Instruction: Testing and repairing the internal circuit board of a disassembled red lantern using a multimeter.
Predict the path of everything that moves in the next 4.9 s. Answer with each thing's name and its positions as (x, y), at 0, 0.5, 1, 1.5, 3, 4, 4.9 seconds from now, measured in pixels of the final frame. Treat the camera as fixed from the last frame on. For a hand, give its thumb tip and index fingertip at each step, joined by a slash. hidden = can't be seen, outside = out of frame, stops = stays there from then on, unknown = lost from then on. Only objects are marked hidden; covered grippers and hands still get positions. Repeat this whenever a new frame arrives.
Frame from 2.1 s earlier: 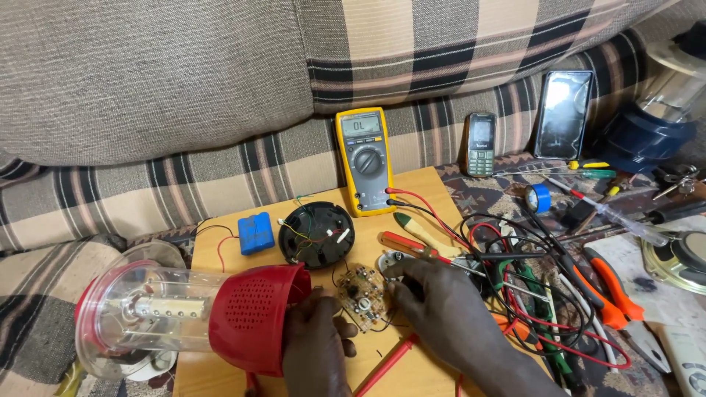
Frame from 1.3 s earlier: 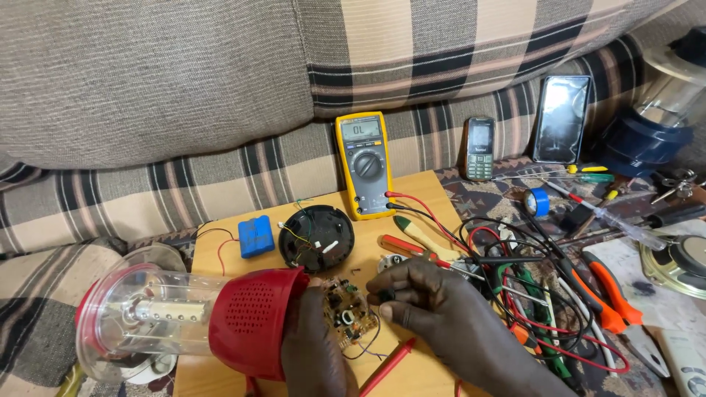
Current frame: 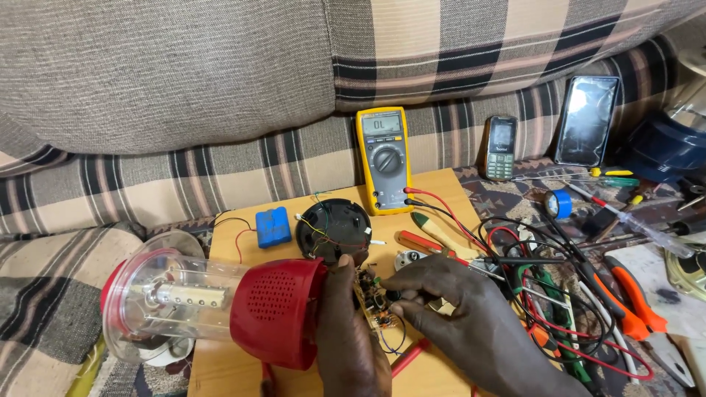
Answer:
left hand: (345, 256)/(352, 245) (345, 253)/(372, 255) (355, 252)/(373, 265) (355, 251)/(369, 255) (353, 252)/(375, 255) (343, 252)/(365, 255) (343, 251)/(367, 259)
right hand: (393, 307)/(387, 284) (392, 311)/(377, 277) (395, 306)/(384, 285) (392, 312)/(384, 292) (389, 291)/(390, 305) (402, 302)/(395, 282) (397, 304)/(388, 288)

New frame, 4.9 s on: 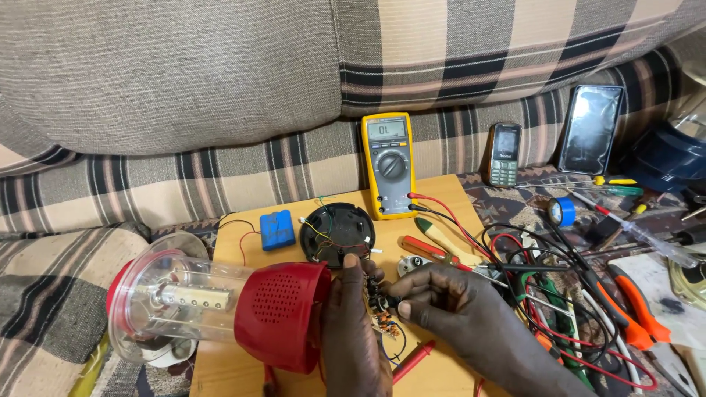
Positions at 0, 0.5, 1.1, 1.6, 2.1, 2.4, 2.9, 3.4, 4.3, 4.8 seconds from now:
small brown circuit board: (381, 308) (379, 309) (380, 314) (379, 312) (387, 294) (388, 277) (392, 272) stops
small round black knob: (389, 300) (387, 305) (386, 308) (383, 309) (395, 297) (393, 290) stops
left hand: (347, 257)/(371, 265) (349, 259)/(376, 265) (347, 259)/(383, 258) (347, 260)/(385, 259) (353, 256)/(367, 254) (371, 272)/(372, 259) (376, 276)/(374, 263) stops
right hand: (401, 310)/(391, 294) (396, 312)/(389, 298) (394, 315)/(381, 301) (390, 317)/(378, 304) (406, 301)/(395, 284) (405, 300)/(395, 263) (399, 301)/(402, 275) (398, 302)/(395, 276) (398, 301)/(392, 278) (395, 301)/(403, 276)

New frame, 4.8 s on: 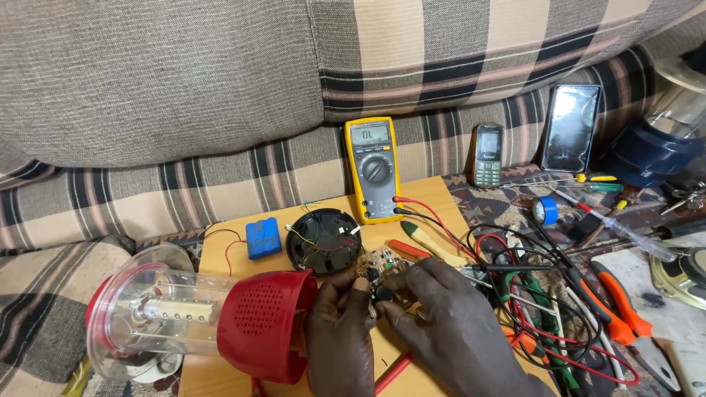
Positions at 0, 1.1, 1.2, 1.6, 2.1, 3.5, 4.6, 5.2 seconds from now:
right hand: (382, 306)/(390, 281) (378, 306)/(391, 285) (380, 305)/(384, 281) (380, 306)/(386, 276) (379, 310)/(377, 281) (385, 305)/(377, 280) (386, 305)/(372, 286) (382, 305)/(373, 289)

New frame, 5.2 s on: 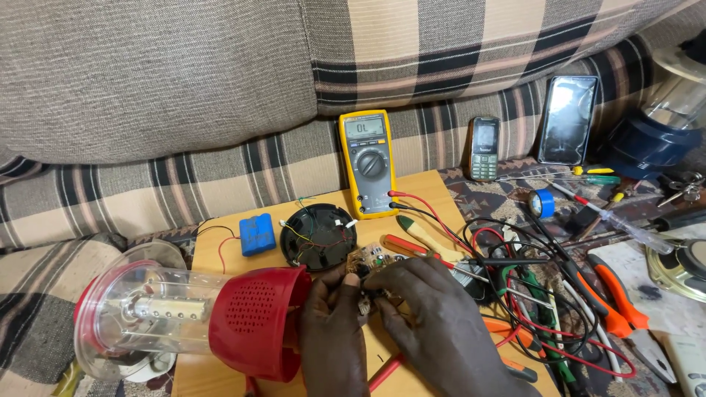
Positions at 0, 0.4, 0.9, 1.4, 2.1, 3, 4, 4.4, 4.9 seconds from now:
small round black knob: (376, 291) (376, 290) (376, 287) (368, 292) (362, 296) stops
left hand: (350, 277)/(352, 268) (356, 276)/(358, 263) (348, 270)/(351, 258) (355, 272)/(351, 261) (342, 275)/(333, 262) (344, 280)/(346, 260) (340, 276)/(331, 259) stops
right hand: (376, 300)/(367, 285) (373, 302)/(373, 281) (397, 285)/(403, 257) (405, 283)/(399, 264) (395, 288)/(389, 263) (391, 289)/(388, 264) (403, 284)/(385, 266) stops

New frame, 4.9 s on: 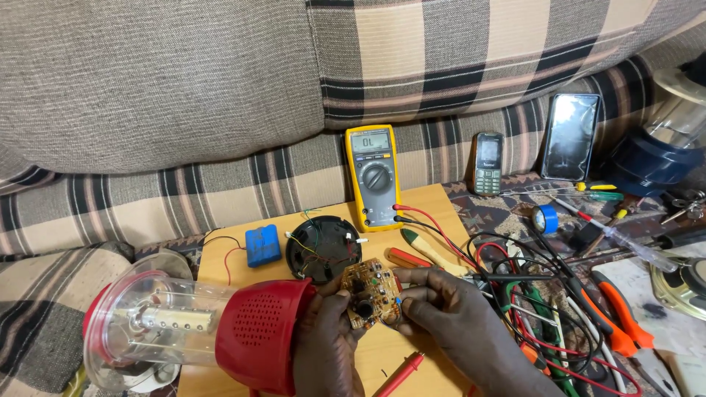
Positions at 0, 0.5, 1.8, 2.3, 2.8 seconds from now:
right hand: (403, 298)/(389, 278) (404, 298)/(393, 281) (394, 318)/(378, 304) (403, 316)/(401, 319) (402, 309)/(396, 294)

